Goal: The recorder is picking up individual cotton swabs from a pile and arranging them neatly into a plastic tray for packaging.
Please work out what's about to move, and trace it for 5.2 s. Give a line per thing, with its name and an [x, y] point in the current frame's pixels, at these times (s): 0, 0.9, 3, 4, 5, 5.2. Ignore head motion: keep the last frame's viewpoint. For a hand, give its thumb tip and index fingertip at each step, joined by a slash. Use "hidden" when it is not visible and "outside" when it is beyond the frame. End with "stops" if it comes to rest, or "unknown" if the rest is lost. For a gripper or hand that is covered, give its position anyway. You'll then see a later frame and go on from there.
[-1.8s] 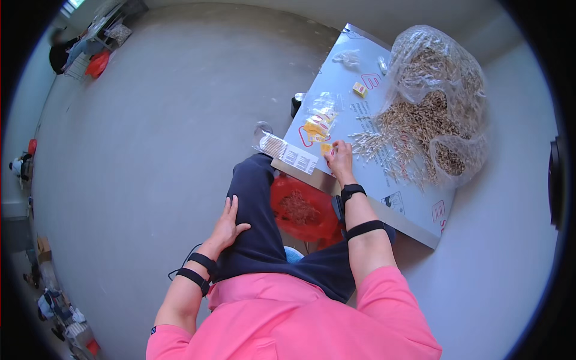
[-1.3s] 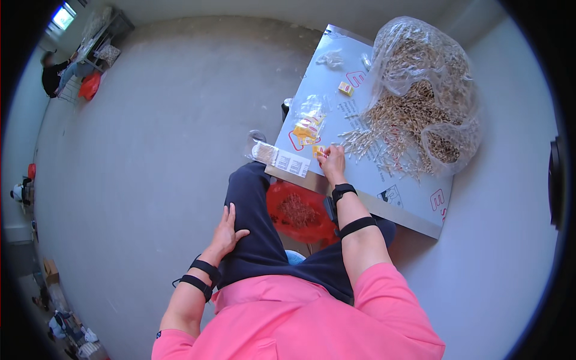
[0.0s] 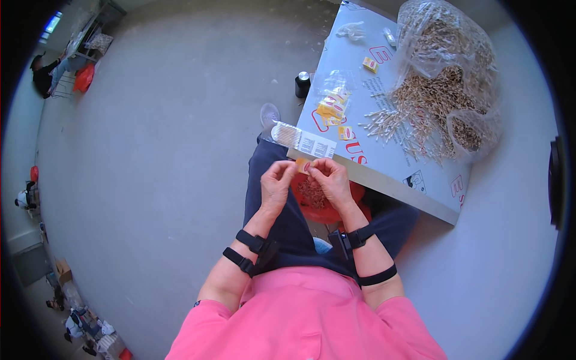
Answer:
yellow label card: [303, 166] [303, 141] [290, 139] [285, 136] stops
left hand: [293, 165]/[293, 162] [271, 133]/[276, 132] [269, 133]/[281, 129] [339, 166]/[343, 150] [360, 152]/[369, 145] [350, 154]/[355, 145]
right hand: [310, 167]/[309, 167] [308, 146]/[309, 148] [305, 137]/[312, 124] [369, 160]/[372, 151] [374, 136]/[376, 137] [373, 145]/[376, 146]

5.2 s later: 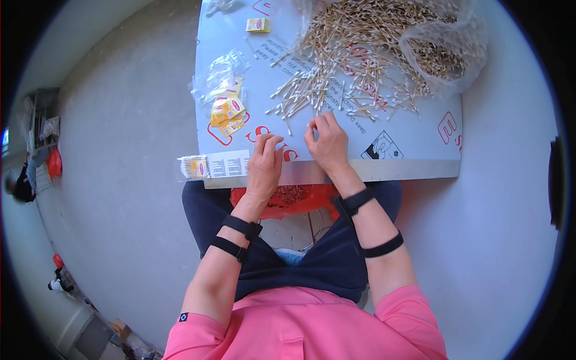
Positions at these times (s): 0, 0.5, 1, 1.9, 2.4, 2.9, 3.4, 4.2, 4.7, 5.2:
left hand: [282, 148]/[282, 137] [265, 153]/[268, 140] [266, 156]/[270, 142] [286, 163]/[285, 154] [293, 161]/[300, 146] [292, 165]/[297, 154] [295, 165]/[297, 153] [289, 163]/[296, 145] stops
right hand: [309, 124]/[313, 124] [320, 155]/[311, 144] [313, 183]/[306, 170] [306, 150]/[312, 140] [308, 157]/[314, 142] [301, 119]/[299, 114] [321, 131]/[321, 122] [315, 135]/[318, 125] [304, 137]/[306, 133] [313, 140]/[315, 134]

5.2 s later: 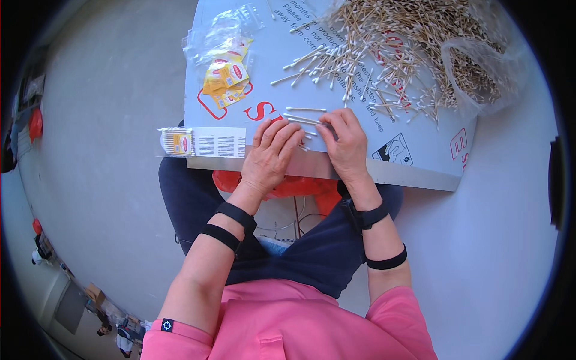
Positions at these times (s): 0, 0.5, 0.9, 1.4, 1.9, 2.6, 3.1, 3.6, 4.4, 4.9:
right hand: [321, 126]/[325, 121] [323, 114]/[330, 110] [348, 113]/[354, 112] [322, 124]/[328, 121] [340, 129]/[350, 121] [336, 130]/[342, 123] [336, 132]/[345, 123] [342, 110]/[339, 101] [334, 104]/[339, 99] [346, 134]/[342, 131]

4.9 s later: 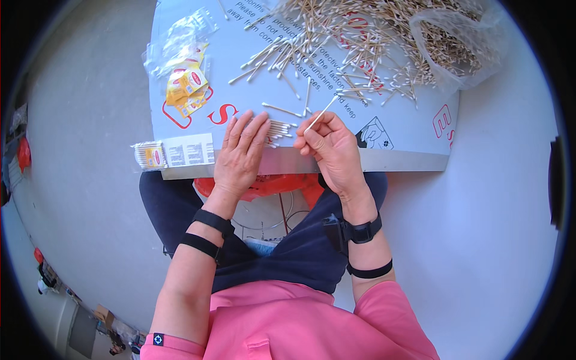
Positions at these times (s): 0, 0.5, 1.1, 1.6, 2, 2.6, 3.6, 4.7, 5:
single cotton swab: [321, 114] [297, 113] hidden hidden hidden hidden hidden hidden hidden
left hand: [257, 144]/[268, 118] [257, 145]/[267, 119] [256, 145]/[267, 119] [255, 142]/[268, 122] [255, 144]/[268, 121] [260, 143]/[268, 121] [258, 142]/[263, 113] [263, 149]/[242, 97] [266, 140]/[243, 92]
right hand: [311, 125]/[307, 123] [305, 129]/[308, 124] [312, 126]/[316, 120] [295, 111]/[299, 109] [331, 103]/[331, 96] [290, 120]/[288, 115] [324, 130]/[320, 119] [317, 143]/[318, 120] [313, 143]/[314, 121]

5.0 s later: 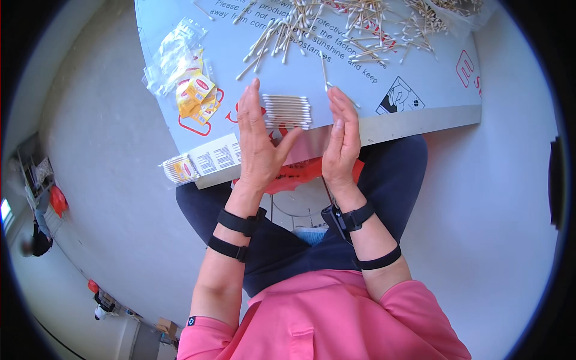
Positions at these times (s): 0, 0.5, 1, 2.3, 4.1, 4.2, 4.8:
row of cotton swabs: [287, 112] [275, 116] [221, 152] stops
left hand: [292, 127]/[252, 84] [254, 113]/[233, 85] [204, 150]/[180, 131] [177, 200]/[179, 184] [169, 202]/[158, 188] [160, 200]/[156, 186] [214, 187]/[204, 174]
right hand: [340, 119]/[335, 95] [304, 98]/[294, 75] [235, 133]/[222, 119] [276, 155]/[266, 133] [224, 170]/[231, 123] [230, 159]/[244, 113] [256, 137]/[252, 135]

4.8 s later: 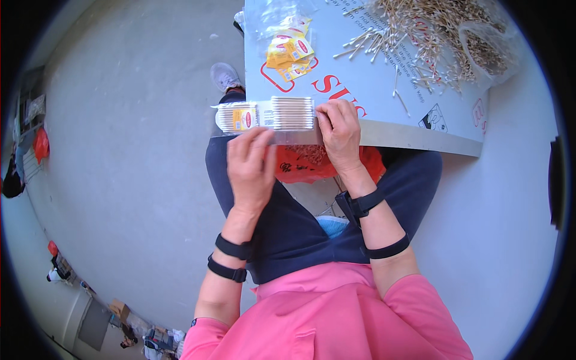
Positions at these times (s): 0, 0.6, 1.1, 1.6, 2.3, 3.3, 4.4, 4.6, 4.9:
single cotton swab: hidden hidden hidden hidden hidden [398, 227] [393, 242] [340, 189] hidden
left hand: [268, 147]/[267, 130] [292, 145]/[298, 125] [293, 144]/[299, 125] [294, 143]/[299, 125] [293, 143]/[299, 126] [403, 210]/[413, 189] [334, 261]/[336, 236] [293, 229]/[293, 209] [288, 210]/[289, 195]
right hand: [323, 114]/[323, 110] [315, 112]/[318, 108] [318, 114]/[321, 107] [316, 111]/[318, 107] [312, 112]/[311, 107] [414, 234]/[411, 219] [387, 247]/[393, 243] [341, 190]/[345, 184] [392, 133]/[392, 130]

